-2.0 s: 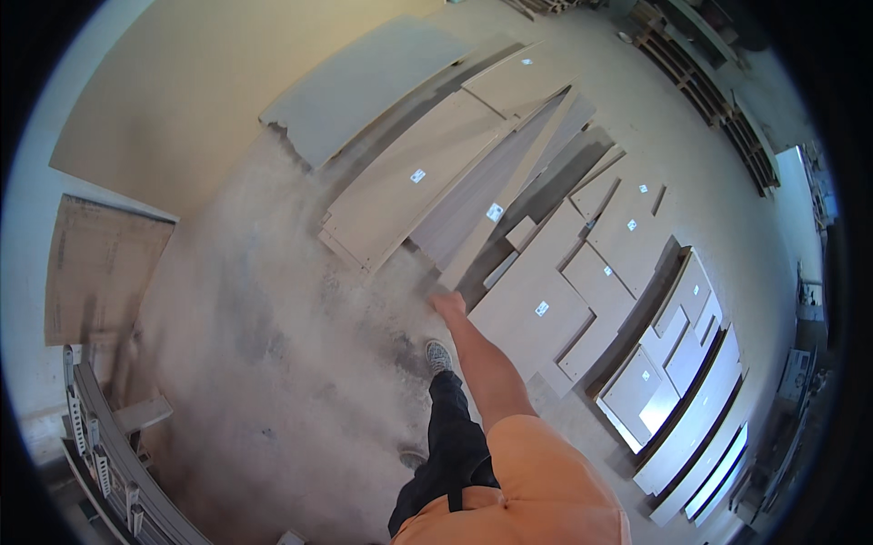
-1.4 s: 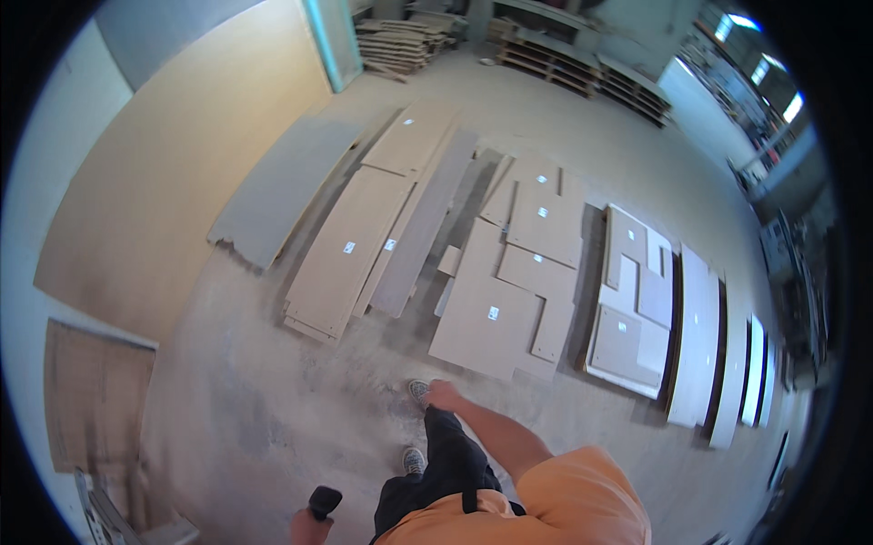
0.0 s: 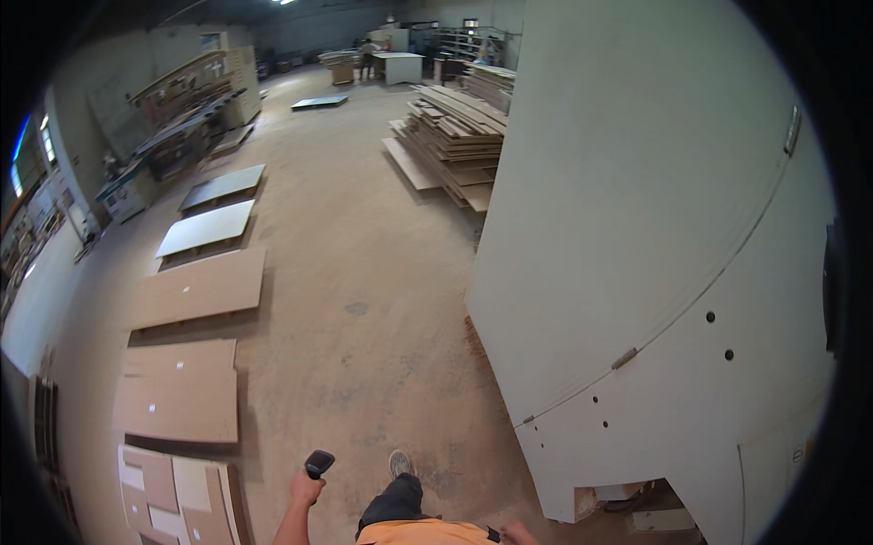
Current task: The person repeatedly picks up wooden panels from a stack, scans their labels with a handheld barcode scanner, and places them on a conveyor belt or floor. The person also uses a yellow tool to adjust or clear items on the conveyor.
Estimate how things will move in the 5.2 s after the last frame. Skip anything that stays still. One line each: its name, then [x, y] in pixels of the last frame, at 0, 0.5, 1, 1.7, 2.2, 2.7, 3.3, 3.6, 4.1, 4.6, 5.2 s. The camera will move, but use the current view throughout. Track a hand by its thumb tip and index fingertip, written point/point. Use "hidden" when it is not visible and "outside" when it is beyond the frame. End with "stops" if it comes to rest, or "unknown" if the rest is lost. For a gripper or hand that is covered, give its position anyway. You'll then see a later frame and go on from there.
black handheld barcode scanner: [318, 465] [439, 304] [363, 186] [463, 127] [464, 125] [461, 129] [467, 133] [474, 135] [485, 135] stops
left hand: [323, 482]/[313, 477] [431, 317]/[431, 301] [369, 192]/[365, 194] [463, 129]/[462, 128] [466, 126]/[462, 128] [463, 128]/[461, 130] [471, 132]/[467, 135] [480, 133]/[476, 137] [487, 133]/[484, 136] stops
right hand: [492, 522]/[492, 525] [467, 413]/[467, 417] [445, 238]/[449, 242] [489, 256]/[489, 259] [508, 151]/[510, 154] [515, 142]/[520, 138] [518, 141]/[519, 137] [524, 147]/[525, 143] [532, 153]/[536, 149] [521, 153]/[525, 150] [538, 169]/[540, 165]

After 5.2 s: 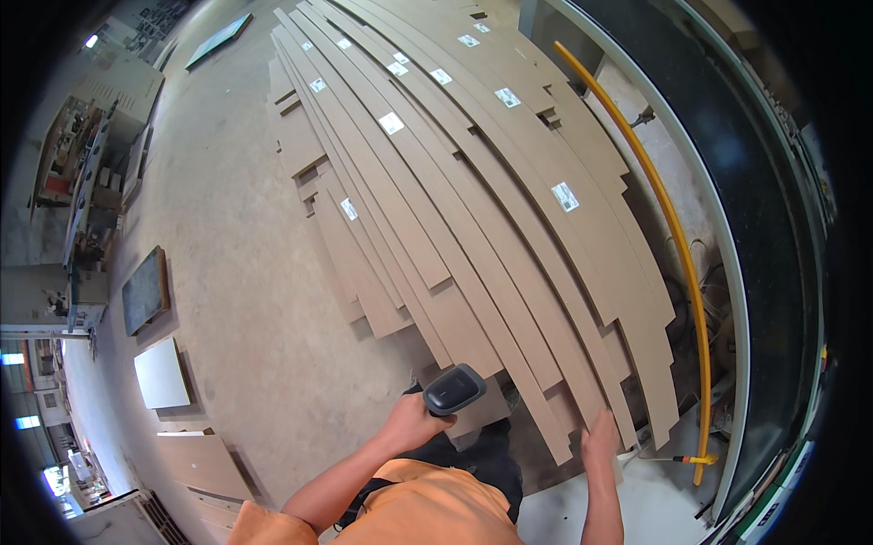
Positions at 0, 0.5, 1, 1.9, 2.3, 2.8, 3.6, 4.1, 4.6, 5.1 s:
black handheld barcode scanner: [453, 391] [501, 323] [519, 349] [390, 499] outside outside outside outside outside outside
long labeled wooden strip: [344, 45] [402, 105] [381, 106] [176, 303] [170, 451] outside outside outside outside outside
left hand: [452, 420]/[443, 410] [519, 347]/[515, 329] [532, 389]/[539, 354] [390, 529]/[397, 510] outside outside outside outside outside outside
right hand: [586, 432]/[602, 412] outside outside [607, 492]/[627, 486] [588, 481]/[607, 472] [527, 491]/[538, 479] outside outside outside outside

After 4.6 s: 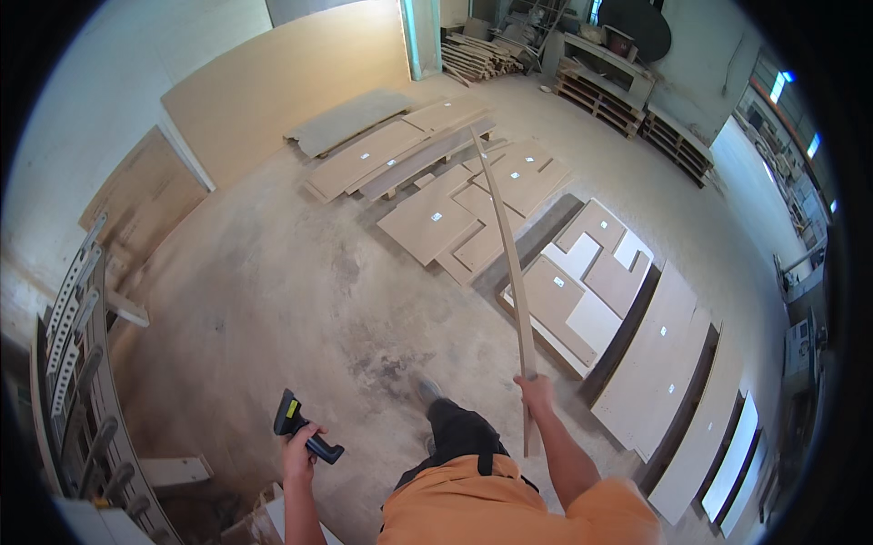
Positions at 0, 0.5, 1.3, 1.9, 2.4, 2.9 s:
black handheld barcode scanner: [296, 421] [217, 296] [218, 213] [269, 187] [350, 311] [492, 505]
long labeled wooden strip: [503, 225] [423, 163] [385, 174] [385, 174] [385, 174] hidden
left hand: [310, 426]/[310, 426] [227, 295]/[228, 301] [222, 216]/[222, 220] [265, 195]/[267, 194] [322, 312]/[337, 314] [467, 500]/[478, 500]
right hand: [517, 379]/[526, 387] [348, 261]/[357, 266] [315, 234]/[324, 236] [314, 282]/[322, 287] [352, 437]/[356, 442] [325, 436]/[326, 430]

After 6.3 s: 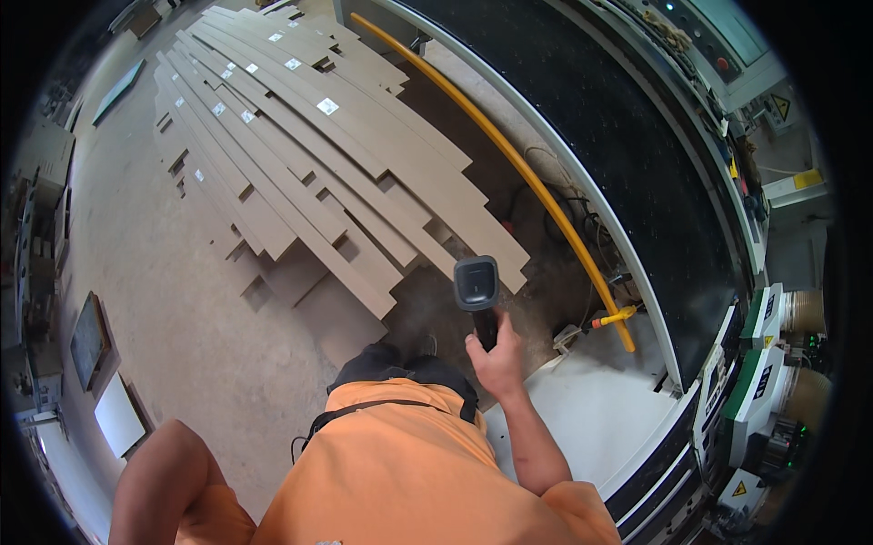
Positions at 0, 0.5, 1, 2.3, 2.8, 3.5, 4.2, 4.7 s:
black handheld barcode scanner: [477, 290] [394, 260] [291, 271] [295, 209] [331, 254] [286, 179] [332, 238] [325, 227]
long labeled wooden strip: [256, 162] [256, 162] [256, 162] [231, 142] [238, 172] [227, 124] [249, 152] [250, 157]
right hand: [471, 337]/[485, 309] [402, 304]/[413, 268] [344, 299]/[336, 257] [626, 467]/[635, 467] [645, 435]/[661, 435] [613, 473]/[627, 471] [515, 417]/[530, 404] [529, 406]/[528, 391]

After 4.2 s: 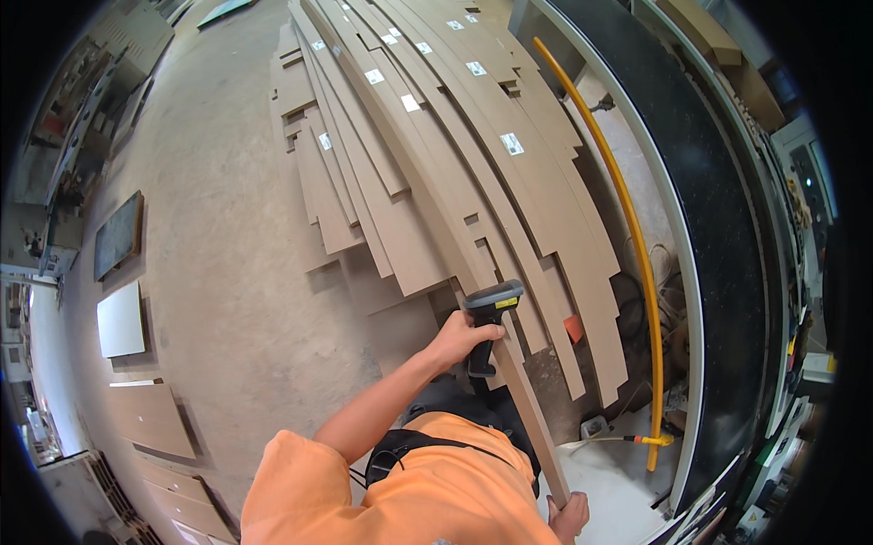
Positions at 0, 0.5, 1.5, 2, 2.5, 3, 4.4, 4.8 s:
black handheld barcode scanner: [490, 309] [494, 300] [472, 314] [477, 311] [482, 317] [484, 317] [478, 317] [475, 319]
long labeled wooden strip: [389, 40] [389, 40] [389, 40] [393, 38] [424, 97] [434, 118] [388, 32] [388, 32]
left hand: [502, 327]/[496, 326] [506, 325]/[500, 318] [484, 335]/[479, 336] [486, 333]/[481, 332] [482, 339]/[471, 337] [481, 339]/[471, 340] [484, 339]/[481, 324] [482, 339]/[481, 320]
right hand: [552, 503]/[569, 497] [573, 501]/[580, 491] [501, 347]/[509, 335] [540, 353]/[557, 338] [574, 457]/[588, 451] [577, 479]/[590, 474] [575, 312]/[596, 289] [567, 312]/[587, 286]

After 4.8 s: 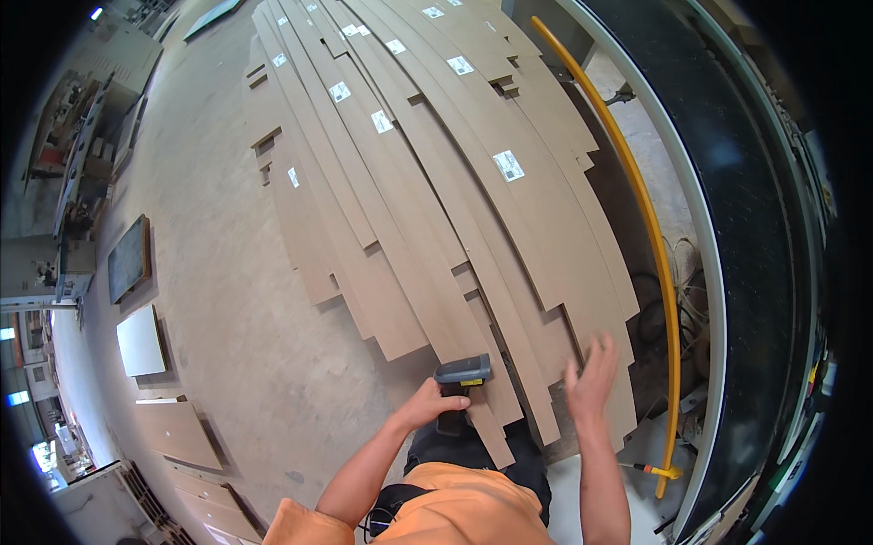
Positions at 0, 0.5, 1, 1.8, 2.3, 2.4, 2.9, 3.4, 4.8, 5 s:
black handheld barcode scanner: [462, 377] [459, 381] [463, 378] [404, 427] [390, 466] [375, 475] [296, 532] outside outside outside
short labeled wooden strip: [381, 121] [381, 121] [381, 121] [390, 122] [433, 177] [458, 222] [256, 393] [221, 480] [216, 499] [210, 496]
left hand: [468, 403]/[471, 375] [473, 401]/[473, 376] [478, 400]/[477, 373] [423, 439]/[418, 421] [408, 476]/[399, 457] [392, 484]/[384, 467] [308, 536]/[309, 530] outside outside outside
right hand: [570, 363]/[594, 336] [488, 337]/[479, 310] [489, 347]/[490, 324] [454, 247]/[456, 219] [512, 328]/[520, 298] [525, 377]/[530, 348] [374, 491]/[363, 478] [256, 497]/[240, 491] [207, 510]/[206, 501] [204, 509]/[205, 500]

